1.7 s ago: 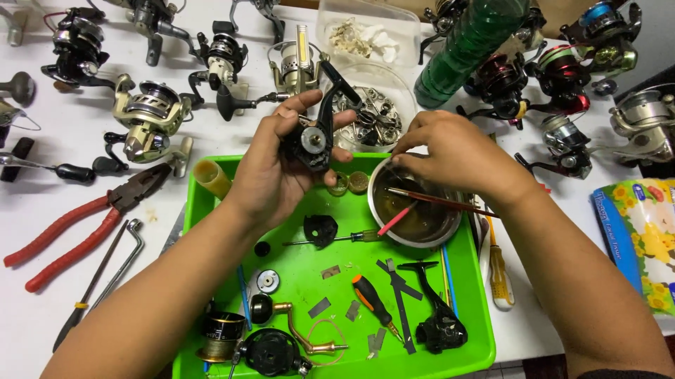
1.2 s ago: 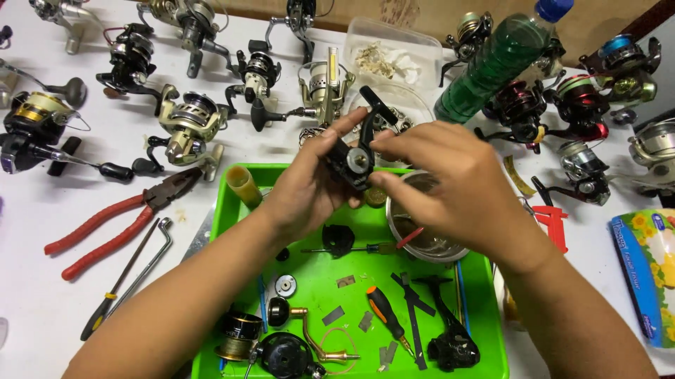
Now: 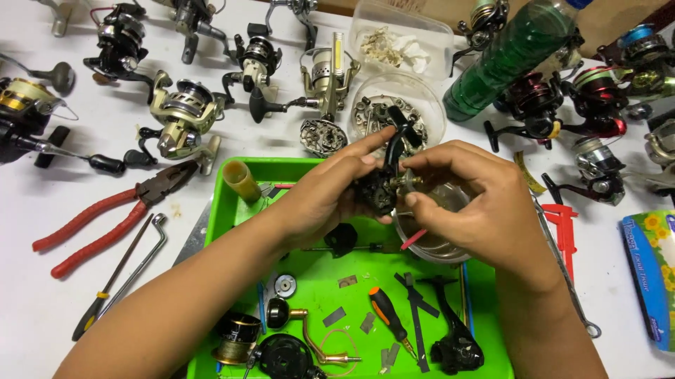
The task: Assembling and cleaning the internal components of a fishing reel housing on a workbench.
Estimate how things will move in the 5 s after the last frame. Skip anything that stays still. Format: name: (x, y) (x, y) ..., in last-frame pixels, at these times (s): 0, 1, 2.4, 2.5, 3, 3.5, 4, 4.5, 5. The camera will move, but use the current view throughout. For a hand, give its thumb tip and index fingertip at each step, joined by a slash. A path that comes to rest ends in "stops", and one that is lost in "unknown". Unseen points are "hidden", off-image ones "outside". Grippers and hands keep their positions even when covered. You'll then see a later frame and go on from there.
black reel housing: (382, 181) (371, 164) (384, 192) (384, 192) (382, 192) (382, 188) (382, 195) stops
silver drive gear: (406, 184) (439, 154) hidden hidden hidden (429, 198) stops
left hand: (373, 161)/(394, 130) (352, 153)/(371, 111) (370, 181)/(395, 140) (370, 182)/(395, 140) (369, 181)/(393, 138) (367, 176)/(390, 134) (374, 183)/(397, 144) (370, 187)/(396, 140) (372, 196)/(400, 144)
right hand: (409, 195)/(406, 166) (451, 173)/(446, 145) (411, 198)/(410, 197) (410, 202)/(407, 197) (403, 209)/(406, 202) (447, 193)/(435, 182) (401, 210)/(398, 190) (434, 191)/(424, 175) (392, 221)/(393, 204)

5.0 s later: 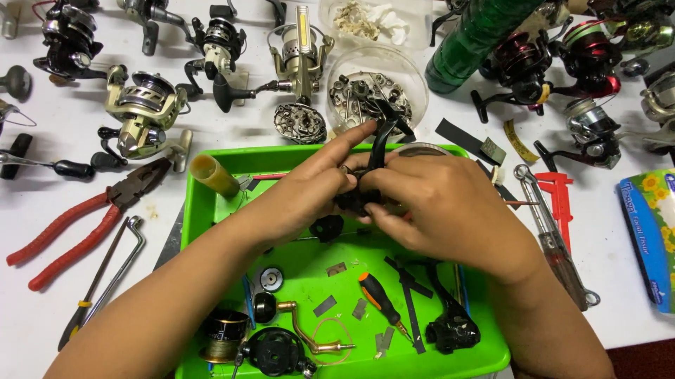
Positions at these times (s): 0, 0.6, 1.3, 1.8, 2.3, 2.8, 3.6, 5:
black reel housing: (364, 181) (362, 185) (362, 182) (359, 182) (360, 179) (355, 176) (344, 161) (364, 188)
left hand: (348, 182)/(377, 124) (350, 186)/(378, 124) (348, 183)/(373, 118) (347, 182)/(369, 115) (347, 183)/(369, 112) (340, 175)/(363, 111) (328, 155)/(347, 96) (267, 84)/(298, 50)
right hand: (372, 207)/(372, 190) (372, 212)/(371, 193) (370, 206)/(368, 191) (368, 205)/(371, 195) (368, 203)/(368, 190) (374, 200)/(375, 199) (442, 163)/(441, 158) (368, 124)/(365, 80)

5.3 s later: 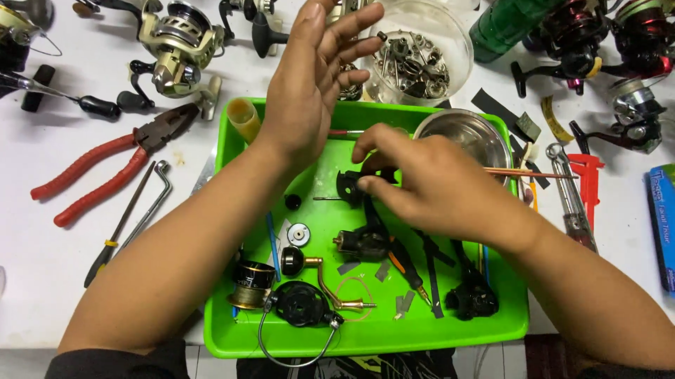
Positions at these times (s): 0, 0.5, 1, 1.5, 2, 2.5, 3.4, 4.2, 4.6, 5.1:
crumpled stained tissue: outside outside outside outside outside outside (334, 25) (359, 17) (340, 28) (349, 23)
left hand: (312, 15)/outside (313, 19)/outside (332, 15)/outside (263, 5)/outside (282, 8)/outside (280, 11)/outside (329, 19)/(353, 11) (352, 33)/(366, 4) (321, 20)/outside (271, 16)/outside
right hand: (361, 183)/(361, 159) (389, 162)/(389, 138) outside (655, 113)/(668, 94) outside outside (332, 22)/(331, 7) (370, 40)/(365, 33) (371, 26)/outside (364, 14)/outside

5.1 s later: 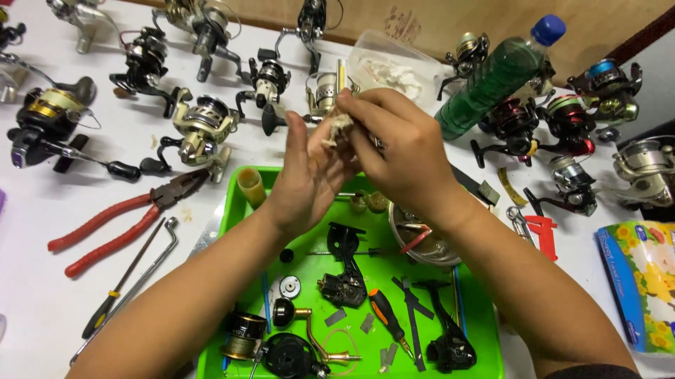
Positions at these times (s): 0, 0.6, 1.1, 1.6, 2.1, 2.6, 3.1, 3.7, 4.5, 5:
crumpled stained tissue: (340, 127) (353, 163) (351, 214) (388, 176) (359, 240) (365, 254) (396, 111) (422, 92) (368, 135) (335, 163)
left hand: (285, 122)/(367, 106) (382, 244)/(325, 88) (397, 260)/(346, 89) (369, 287)/(348, 100) (383, 270)/(360, 104) (393, 250)/(369, 110) (387, 262)/(385, 111) (309, 148)/(379, 106) (320, 165)/(337, 81) (294, 148)/(303, 76)
right hand: (351, 121)/(336, 108) (367, 162)/(348, 145) (353, 207)/(342, 198) (401, 170)/(380, 159) (362, 235)/(342, 235) (376, 244)/(356, 244) (409, 106)/(395, 88) (433, 91)/(415, 74) (388, 130)/(367, 115) (351, 165)/(336, 147)

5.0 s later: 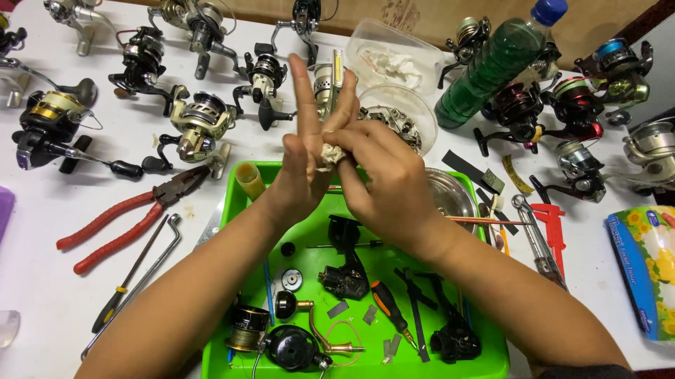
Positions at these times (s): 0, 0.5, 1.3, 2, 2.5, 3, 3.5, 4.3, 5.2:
crumpled stained tissue: (331, 154) (319, 154) (293, 155) (295, 189) (286, 135) (332, 167) (381, 230) (406, 198) (377, 184)
left hand: (282, 138)/(294, 65) (261, 115)/(322, 71) (262, 108)/(334, 68) (255, 105)/(345, 74) (262, 118)/(359, 87) (243, 130)/(350, 75) (377, 269)/(368, 96) (390, 203)/(400, 173) (357, 155)/(369, 161)
right hand: (346, 155)/(329, 136) (336, 145)/(314, 130) (320, 153)/(286, 134) (314, 178)/(287, 166) (312, 133)/(278, 111) (333, 170)/(312, 152) (374, 231)/(353, 228) (404, 190)/(389, 181) (400, 184)/(373, 169)

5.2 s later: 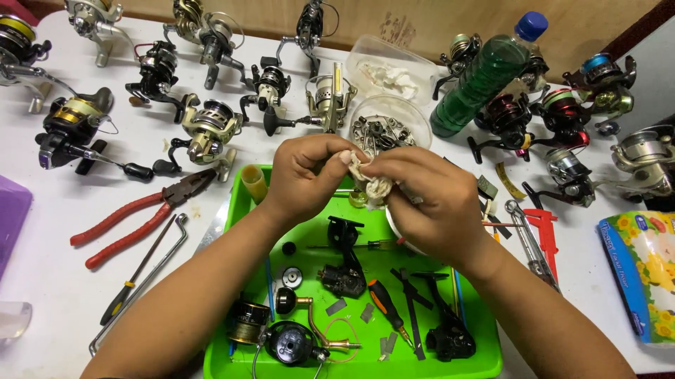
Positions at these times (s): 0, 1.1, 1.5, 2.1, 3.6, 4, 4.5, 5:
crumpled stained tissue: (371, 181) (417, 108) (376, 138) (371, 141) hidden hidden (383, 78) (383, 78)
left hand: (353, 154)/(364, 161) (282, 107)/(336, 77) (279, 107)/(303, 67) (296, 120)/(298, 65) (373, 171)/(389, 156) (375, 171)/(390, 157) (356, 151)/(371, 136) (354, 147)/(368, 131)
right hand: (393, 182)/(367, 166) (425, 116)/(426, 83) (394, 137)/(372, 118) (391, 144)/(362, 115) (366, 81)/(361, 78) (370, 86)/(363, 85) (407, 89)/(412, 96) (395, 279)/(410, 278)

